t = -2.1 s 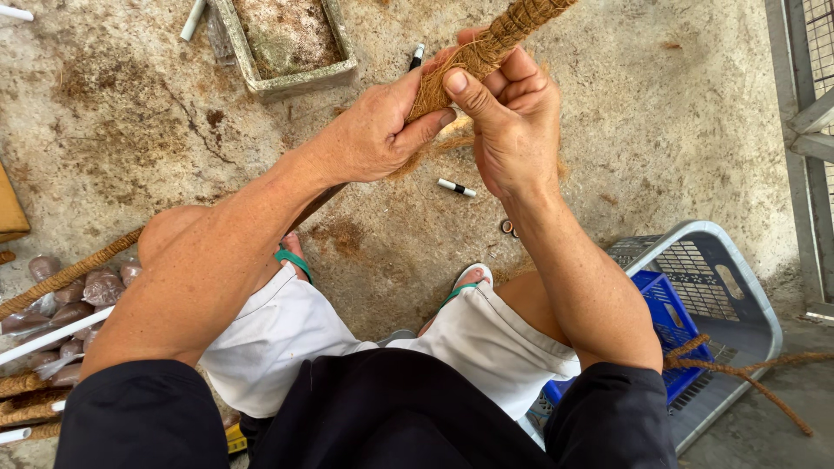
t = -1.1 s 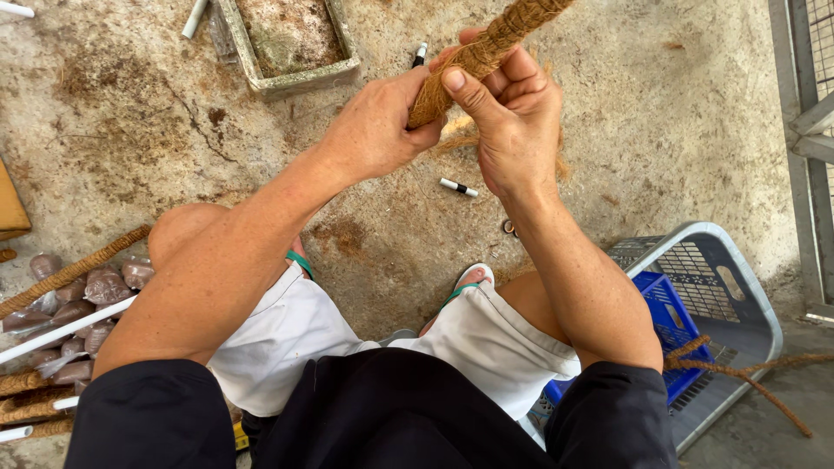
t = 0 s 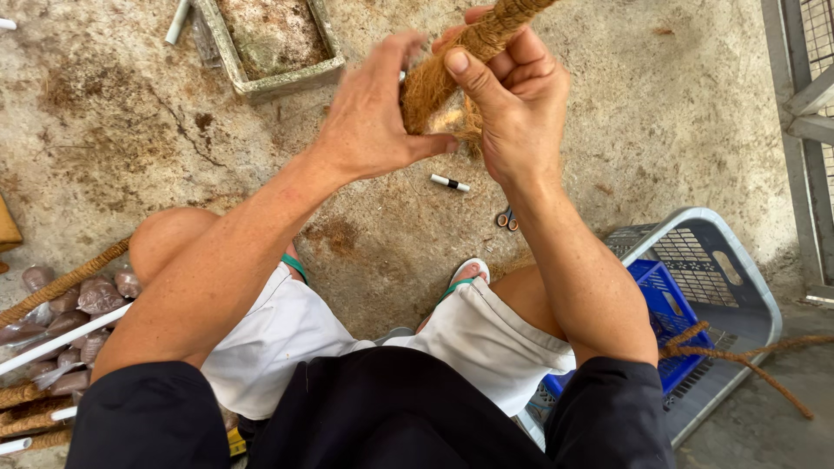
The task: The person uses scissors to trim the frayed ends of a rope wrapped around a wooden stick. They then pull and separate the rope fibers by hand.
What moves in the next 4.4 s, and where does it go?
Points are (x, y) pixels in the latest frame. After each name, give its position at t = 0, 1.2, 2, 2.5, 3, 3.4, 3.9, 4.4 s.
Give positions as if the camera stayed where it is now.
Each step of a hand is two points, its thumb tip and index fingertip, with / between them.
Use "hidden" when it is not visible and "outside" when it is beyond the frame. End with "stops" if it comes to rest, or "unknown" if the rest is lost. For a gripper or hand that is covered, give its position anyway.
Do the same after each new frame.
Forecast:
wooden stick wrapped in brown coir rope: (433, 83) (438, 58) (429, 75) (422, 86) (419, 86) (408, 67) (398, 51) (404, 40)
left hand: (448, 152)/(419, 43) (450, 74)/(427, 7) (403, 70)/(403, 58) (412, 106)/(426, 24) (408, 94)/(399, 76) (404, 82)/(388, 74) (419, 61)/(410, 38) (415, 57)/(406, 49)
right hand: (455, 62)/(469, 21) (434, 70)/(447, 25) (431, 83)/(428, 53) (440, 102)/(425, 79) (435, 94)/(420, 79) (429, 105)/(433, 80) (464, 182)/(464, 180) (443, 193)/(446, 181)

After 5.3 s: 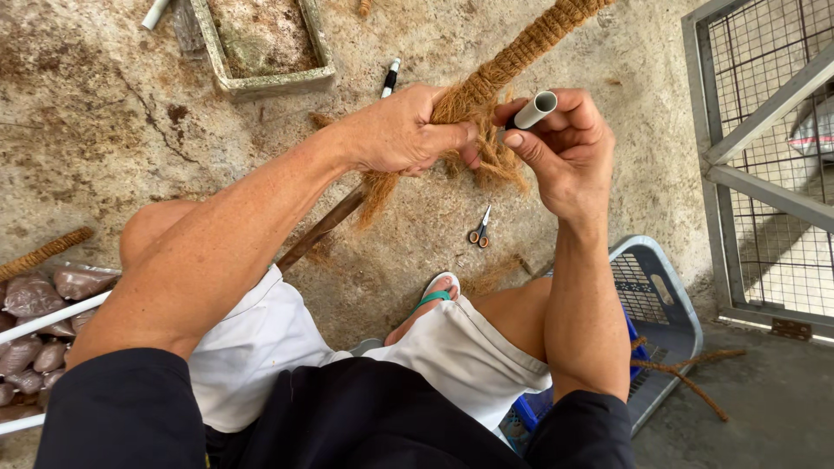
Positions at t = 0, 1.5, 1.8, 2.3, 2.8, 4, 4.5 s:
wooden stick wrapped in brown coir rope: (456, 107) (277, 84) (256, 8) (280, 6) (318, 16) (428, 100) (425, 94)
short white pipe spool with black thread: (525, 116) (436, 162) (400, 137) (384, 152) (430, 69) (545, 100) (491, 73)
left hand: (479, 130)/(486, 126) (316, 14)/(299, 62) outside/(286, 49) (331, 3)/(311, 24) (365, 33)/(357, 27) (452, 171)/(456, 134) (442, 142)/(449, 139)
right hand: (509, 136)/(532, 108) (423, 180)/(427, 176) (398, 159)/(396, 145) (385, 174)/(375, 167) (399, 117)/(398, 114) (451, 112)/(457, 103) (427, 125)/(443, 98)

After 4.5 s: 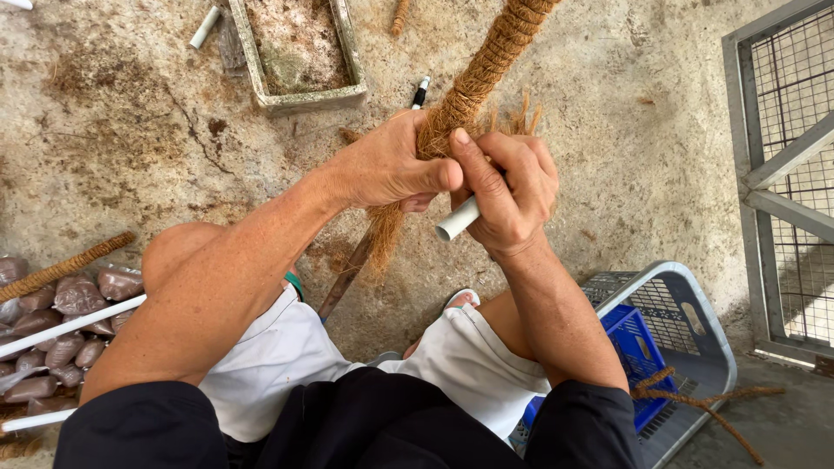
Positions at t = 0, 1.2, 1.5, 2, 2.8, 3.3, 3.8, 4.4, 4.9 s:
wooden stick wrapped in brown coir rope: (442, 128) (441, 117) (442, 116) (427, 108) (448, 123) (466, 140) (449, 145) (446, 178) (433, 210)
short white pipe spool with black thread: (469, 211) (515, 180) (473, 216) (480, 211) (561, 171) (608, 154) (565, 172) (508, 224) (489, 228)
left hand: (455, 179)/(465, 170) (447, 134)/(441, 171) (446, 132)/(446, 165) (446, 128)/(448, 152) (476, 145)/(471, 161) (489, 168)/(479, 175) (473, 183)/(463, 166) (450, 217)/(427, 193) (430, 230)/(423, 215)
right hand: (443, 157)/(459, 133) (460, 144)/(474, 125) (455, 153)/(458, 135) (443, 179)/(446, 135) (544, 187)/(545, 173) (572, 153)/(595, 147) (525, 178)/(548, 171) (484, 229)/(498, 215) (476, 241)/(472, 222)

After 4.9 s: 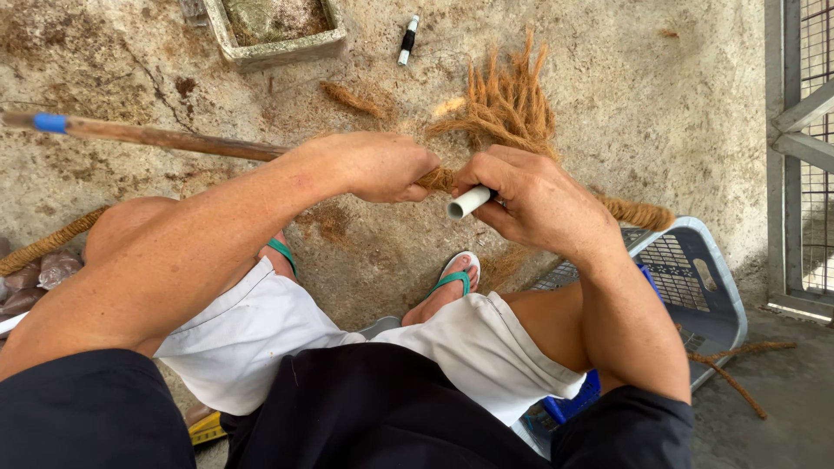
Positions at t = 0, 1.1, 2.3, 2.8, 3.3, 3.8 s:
wooden stick wrapped in brown coir rope: (424, 176) (412, 133) (421, 182) (426, 175) (438, 151) (444, 182)
short white pipe spool with black thread: (481, 195) (486, 189) (492, 142) (476, 174) (441, 232) (499, 201)
left hand: (421, 199)/(413, 182) (435, 170)/(409, 170) (408, 186)/(395, 178) (434, 209)/(412, 200) (408, 157)/(402, 144) (414, 172)/(407, 176)
right hand: (467, 210)/(462, 189) (463, 181)/(460, 176) (459, 159)/(492, 159) (453, 186)/(457, 198) (417, 237)/(434, 228) (464, 191)/(493, 194)

